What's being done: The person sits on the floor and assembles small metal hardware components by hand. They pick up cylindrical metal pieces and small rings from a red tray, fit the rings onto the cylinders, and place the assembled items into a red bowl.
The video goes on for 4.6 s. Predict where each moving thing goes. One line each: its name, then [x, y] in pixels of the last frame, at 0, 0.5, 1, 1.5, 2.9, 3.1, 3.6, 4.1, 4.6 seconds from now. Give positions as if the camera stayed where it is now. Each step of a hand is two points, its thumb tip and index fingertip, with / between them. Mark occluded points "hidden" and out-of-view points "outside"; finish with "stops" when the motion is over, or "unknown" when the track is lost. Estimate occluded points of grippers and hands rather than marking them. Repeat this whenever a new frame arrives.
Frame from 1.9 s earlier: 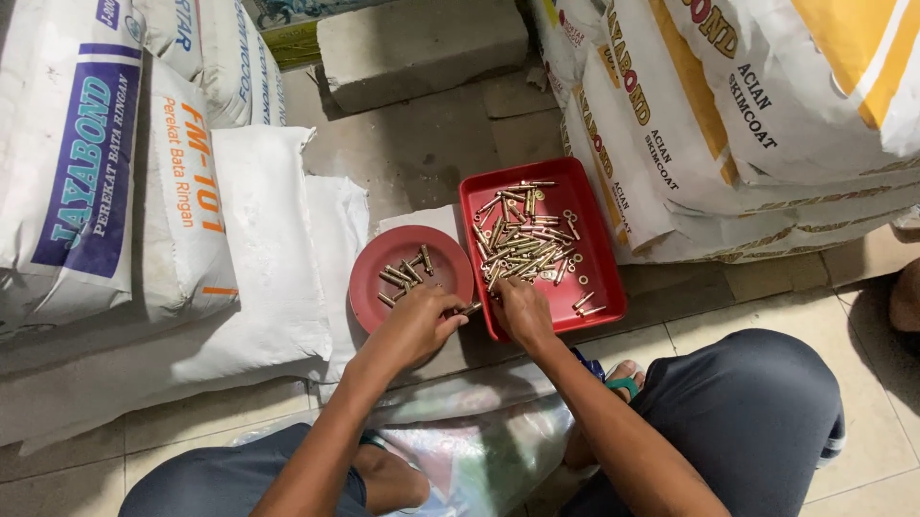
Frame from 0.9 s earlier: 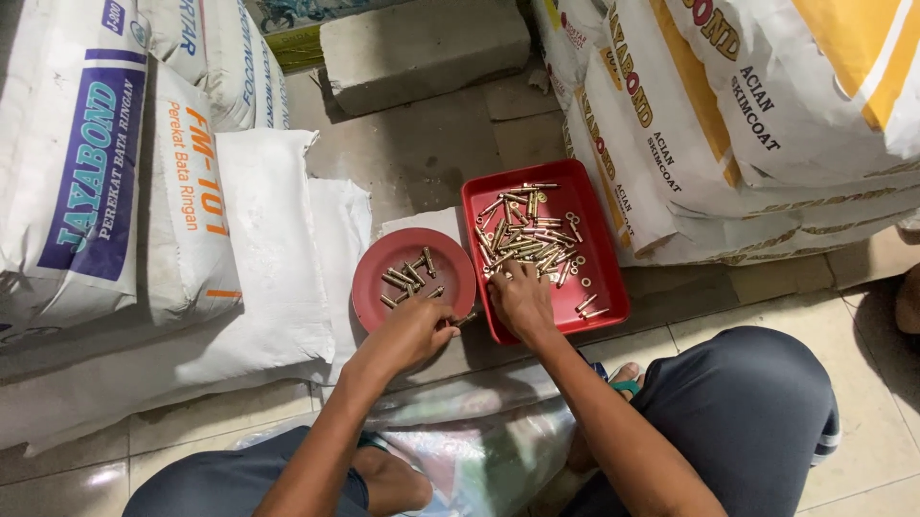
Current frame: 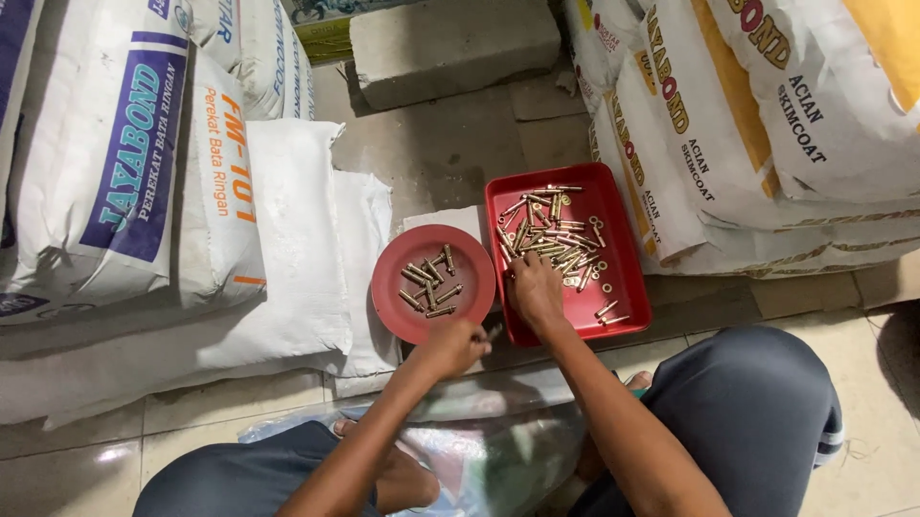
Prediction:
brass sleeve anchor bolt: [487, 335] [515, 300] [524, 290] [501, 305] [504, 312] [500, 298] [532, 282] [521, 284] [520, 282]
small brass washer: hidden hidden hidden hidden hidden hidden [549, 266] [529, 272] [528, 272]
left hand: [484, 350]/[482, 344] [513, 316]/[510, 314] [528, 303]/[520, 301] [512, 319]/[510, 321] [506, 328]/[497, 324] [505, 308]/[500, 307] [530, 303]/[527, 296] [519, 304]/[519, 295] [516, 299]/[518, 285]
right hand: [511, 277]/[515, 273] [543, 279]/[541, 269] [522, 276]/[518, 265] [506, 277]/[511, 271] [515, 297]/[517, 296] [520, 292]/[523, 293] [549, 270]/[543, 261] [536, 280]/[533, 271] [537, 285]/[538, 276]

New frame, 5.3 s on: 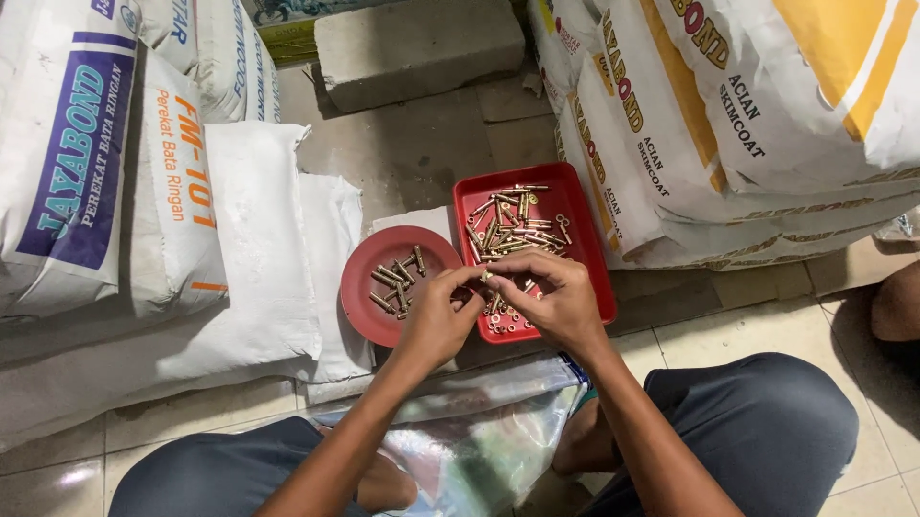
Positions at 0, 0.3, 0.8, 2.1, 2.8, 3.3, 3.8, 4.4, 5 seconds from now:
small brass hex nut: hidden hidden hidden [512, 260] [494, 275] stops
right hand: [491, 283]/[491, 270] [490, 284]/[490, 269] [528, 316]/[530, 309] [513, 268]/[518, 255] [506, 283]/[493, 271] [509, 286]/[500, 274] [506, 286]/[494, 273] [505, 278]/[498, 265] [508, 287]/[497, 274]

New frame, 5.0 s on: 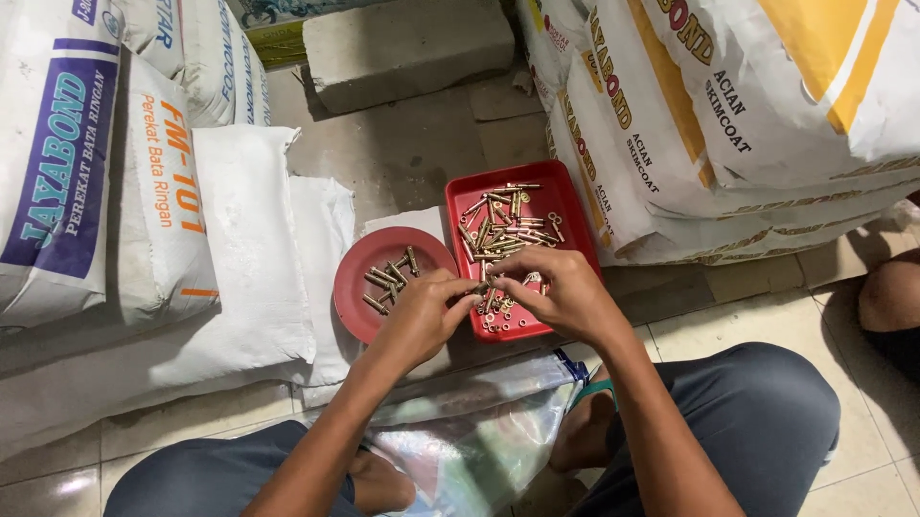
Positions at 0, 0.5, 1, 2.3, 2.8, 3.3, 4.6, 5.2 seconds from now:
brass sleeve anchor bolt: [482, 287] [487, 289] [488, 289] [466, 283] [419, 303] [413, 294] stops
left hand: [473, 305]/[480, 289] [476, 308]/[483, 294] [474, 307]/[482, 293] [459, 297]/[463, 284] [408, 328]/[411, 327] [486, 332]/[488, 312] [491, 304]/[495, 294] [502, 293]/[502, 275]
right hand: [502, 286]/[491, 273] [511, 268]/[519, 290] [511, 282]/[506, 271] [482, 282]/[479, 290] [442, 298]/[443, 314] [530, 304]/[529, 292] [517, 286]/[524, 285] [517, 269]/[524, 245]

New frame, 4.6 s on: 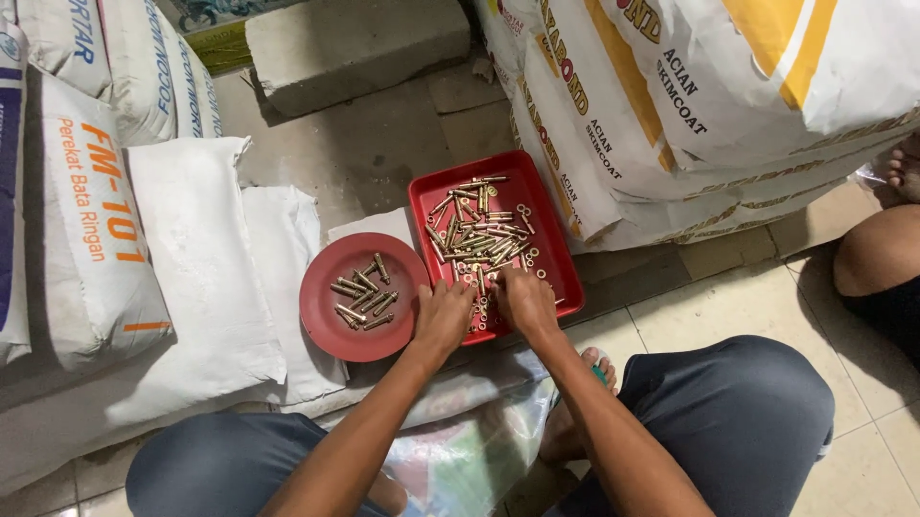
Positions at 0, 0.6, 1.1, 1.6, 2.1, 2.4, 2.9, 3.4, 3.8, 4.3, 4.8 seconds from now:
brass sleeve anchor bolt: [480, 281] [476, 279] [447, 288] [449, 283] [447, 285] [451, 280] [450, 277] [447, 280] [439, 284] [434, 283] [428, 278]
left hand: [468, 308]/[472, 297] [469, 303]/[468, 284] [430, 300]/[435, 296] [423, 293]/[431, 289] [427, 287]/[435, 282] [427, 289]/[436, 280] [424, 287]/[429, 281] [417, 284]/[424, 279] [411, 279]/[420, 270] [406, 276]/[419, 268] [416, 280]/[426, 267]
right hand: [494, 288]/[501, 286] [482, 279]/[489, 251] [459, 293]/[460, 268] [464, 291]/[463, 269] [462, 290]/[455, 273] [469, 282]/[463, 264] [474, 278]/[467, 261] [475, 281]/[467, 271] [464, 290]/[453, 276] [456, 298]/[452, 281] [450, 299]/[454, 284]

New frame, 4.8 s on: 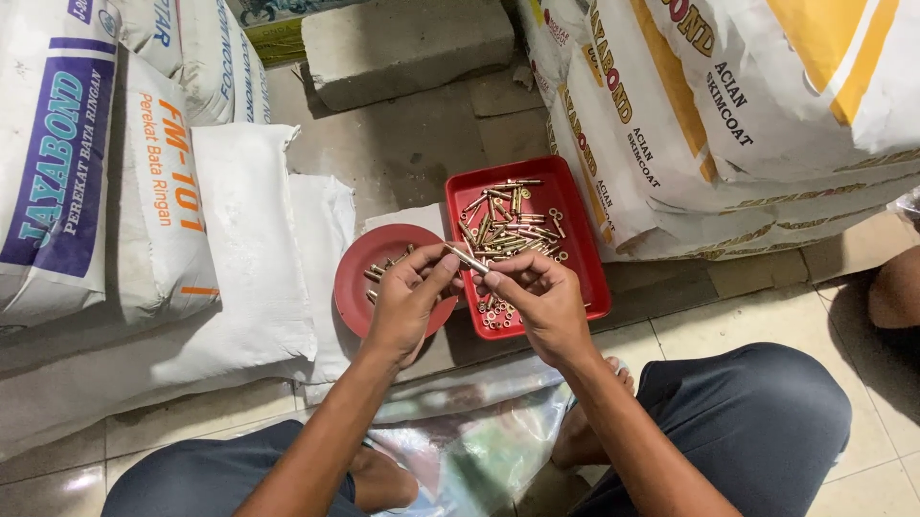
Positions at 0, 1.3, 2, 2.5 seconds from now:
left hand: [456, 258]/[464, 248] [475, 284]/[485, 274] [465, 274]/[475, 260] [459, 286]/[468, 265]
right hand: [486, 279]/[489, 266] [481, 292]/[482, 261] [513, 278]/[514, 270] [530, 301]/[528, 293]

